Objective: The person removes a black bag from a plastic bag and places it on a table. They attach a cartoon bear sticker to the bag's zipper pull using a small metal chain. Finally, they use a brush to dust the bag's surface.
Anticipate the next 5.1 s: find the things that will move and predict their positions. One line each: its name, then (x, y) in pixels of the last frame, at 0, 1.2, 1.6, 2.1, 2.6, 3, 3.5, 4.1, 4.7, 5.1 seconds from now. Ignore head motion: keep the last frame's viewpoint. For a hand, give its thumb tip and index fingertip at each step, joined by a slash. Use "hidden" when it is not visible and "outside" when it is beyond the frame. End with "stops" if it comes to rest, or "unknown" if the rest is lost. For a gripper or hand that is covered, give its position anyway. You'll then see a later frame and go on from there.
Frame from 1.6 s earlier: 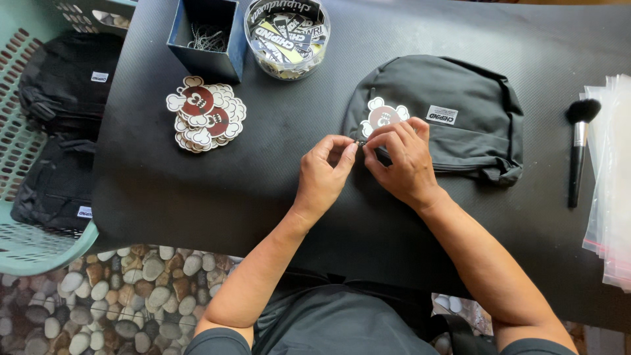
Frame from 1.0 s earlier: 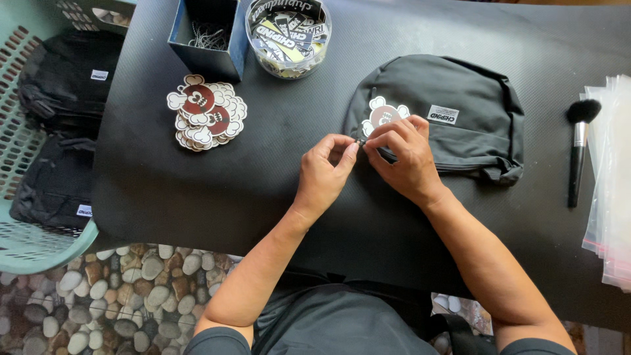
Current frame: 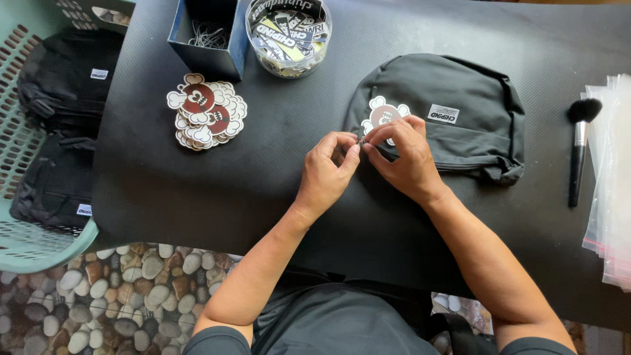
red and white cartoon tag: (385, 116) (384, 120) (386, 120) (388, 131) (387, 132) (390, 135) (392, 140) stops
small metal chain: (362, 141) (377, 134) (384, 142) (390, 128) (394, 133) (395, 128) (408, 114) (415, 109) (420, 109) (423, 107)
left hand: (356, 146)/(355, 147) (374, 139)/(371, 136) (372, 135)/(368, 135) (383, 121)/(382, 122) (383, 117)/(381, 119) (392, 113)/(391, 115) (405, 117)/(405, 116) (413, 110)/(414, 109) (415, 114)/(417, 112) (419, 110)/(421, 109)
right hand: (364, 144)/(371, 144) (379, 130)/(388, 122) (385, 149)/(393, 138) (397, 136)/(396, 131) (411, 125)/(406, 120) (413, 124)/(404, 114) (417, 114)/(416, 106) (419, 114)/(422, 102) (426, 111)/(438, 93) (425, 112)/(442, 91)

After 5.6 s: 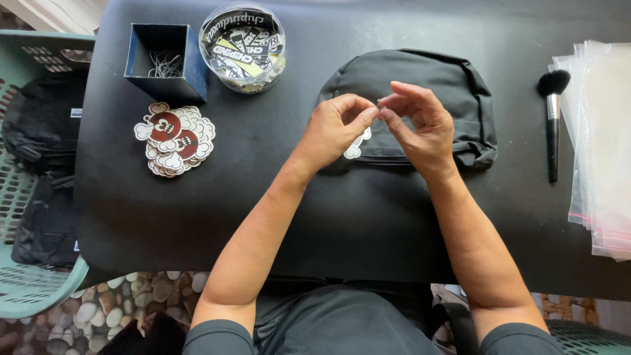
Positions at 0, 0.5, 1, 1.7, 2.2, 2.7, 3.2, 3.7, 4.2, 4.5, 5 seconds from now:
red and white cartoon tag: (357, 143) (356, 143) (354, 137) (357, 131) (354, 129) stops
small metal chain: (379, 106) (368, 108) (370, 113) (370, 117) (356, 115) (353, 119) (346, 122) (348, 124) (351, 124) stops
left hand: (375, 111)/(377, 110) (371, 118)/(374, 116) (368, 121)/(370, 118) (357, 129)/(351, 123) (352, 127)/(349, 122) (353, 127)/(349, 124) stops
right hand: (381, 110)/(393, 83) (379, 114)/(369, 105) (381, 114)/(373, 108) (392, 121)/(384, 120) (375, 131)/(361, 115) (365, 132)/(350, 114) (363, 134)/(344, 123) (357, 136)/(345, 121) (360, 134)/(360, 118) (360, 131)/(353, 120) (366, 126)/(357, 120)

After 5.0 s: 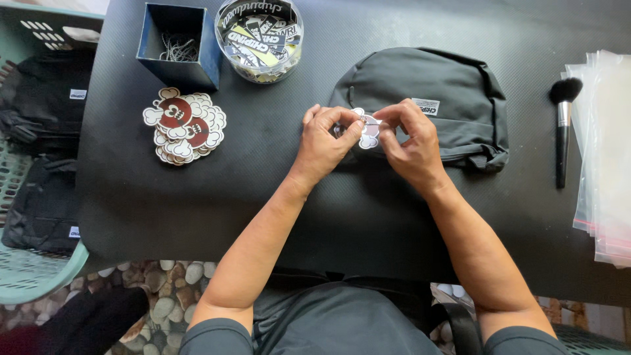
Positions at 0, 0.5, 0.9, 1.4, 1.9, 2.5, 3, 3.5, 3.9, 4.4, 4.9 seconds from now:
small metal chain: (372, 122) (373, 115) (368, 114) (368, 111) (369, 112) (370, 112) (370, 114) (366, 112) (364, 110) (368, 112) (375, 117)
left hand: (366, 126)/(361, 123) (358, 120)/(353, 119) (360, 118)/(356, 119) (364, 121)/(360, 119) (368, 122)/(364, 120) (371, 124)/(368, 117) (369, 123)/(367, 115) (365, 120)/(361, 116) (363, 119)/(361, 115) (365, 119)/(366, 117) (372, 127)/(374, 121)
right hand: (382, 123)/(374, 116) (379, 114)/(383, 105) (362, 122)/(365, 120) (371, 118)/(370, 113) (372, 117)/(371, 112) (373, 118)/(394, 118) (374, 118)/(393, 124) (367, 120)/(369, 123) (368, 120)/(368, 118) (369, 118)/(373, 118) (376, 122)/(380, 122)

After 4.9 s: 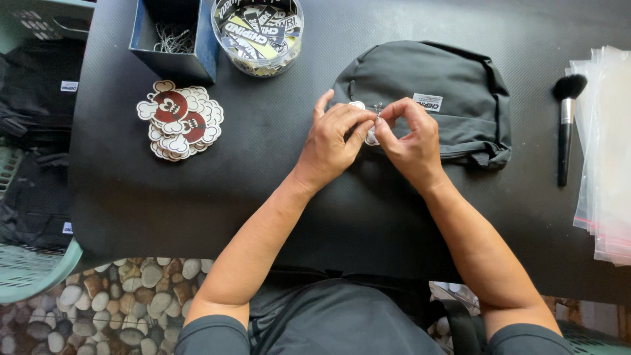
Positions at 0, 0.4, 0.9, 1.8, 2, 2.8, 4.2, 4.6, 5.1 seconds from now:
red and white cartoon tag: (368, 124) (369, 126) (369, 130) (369, 135) (369, 136) (370, 135) (372, 109) (368, 100) (365, 104)
left hand: (374, 123)/(376, 116) (376, 129)/(376, 120) (378, 128)/(376, 121) (381, 125)/(375, 120) (380, 124)/(374, 119) (378, 120)/(372, 118) (356, 112)/(357, 105) (362, 125)/(352, 101) (364, 124)/(353, 104)
right hand: (378, 118)/(382, 118) (383, 120)/(385, 118) (385, 122)/(387, 120) (386, 119)/(390, 119) (389, 117)/(393, 119) (384, 114)/(382, 115) (383, 128)/(395, 95) (384, 116)/(398, 108) (386, 127)/(399, 116)

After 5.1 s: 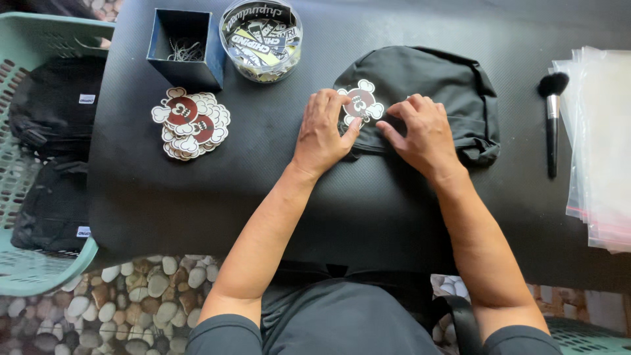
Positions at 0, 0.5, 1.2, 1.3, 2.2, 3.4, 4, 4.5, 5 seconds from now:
black makeup brush: (552, 120) (554, 114) (562, 111) (560, 116) (489, 128) (420, 99) (481, 126) (462, 158) (458, 89)
right hand: (381, 124)/(392, 113) (542, 143)/(567, 138) (569, 139)/(572, 143) (577, 141)/(578, 139) (493, 127)/(491, 125) (434, 101)/(425, 100) (499, 132)/(492, 129) (485, 169)/(474, 169) (461, 110)/(458, 97)

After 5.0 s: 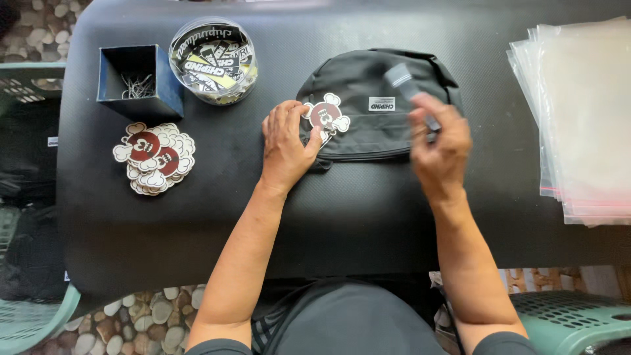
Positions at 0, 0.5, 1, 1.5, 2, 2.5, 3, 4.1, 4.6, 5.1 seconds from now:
black zippered bag: (380, 106) (380, 106) (380, 106) (380, 106) (380, 106) (380, 106) (365, 120) (365, 140) (362, 150) (344, 147)
red and white cartoon tag: (324, 115) (324, 115) (324, 115) (324, 115) (324, 115) (324, 115) (313, 127) hidden hidden hidden
small metal chain: (326, 136) (326, 136) (326, 136) hidden hidden hidden (300, 150) hidden hidden hidden
black makeup brush: (409, 93) (409, 135) (495, 125) (467, 121) (350, 135) (498, 110) (483, 102) (492, 112) (473, 126) (355, 173)
left hand: (318, 129)/(307, 112) (316, 132)/(302, 112) (314, 138)/(293, 120) (344, 174)/(325, 143) (342, 174)/(329, 149) (364, 178)/(351, 147) (376, 177)/(367, 131) (334, 146)/(354, 142) (365, 193)/(383, 194) (296, 185)/(281, 161)
right hand: (417, 112)/(413, 99) (431, 144)/(422, 138) (493, 156)/(488, 140) (441, 152)/(453, 145) (366, 168)/(360, 145) (462, 146)/(481, 122) (439, 163)/(473, 132) (465, 159)/(484, 132) (483, 170)/(478, 149) (360, 218)/(346, 197)

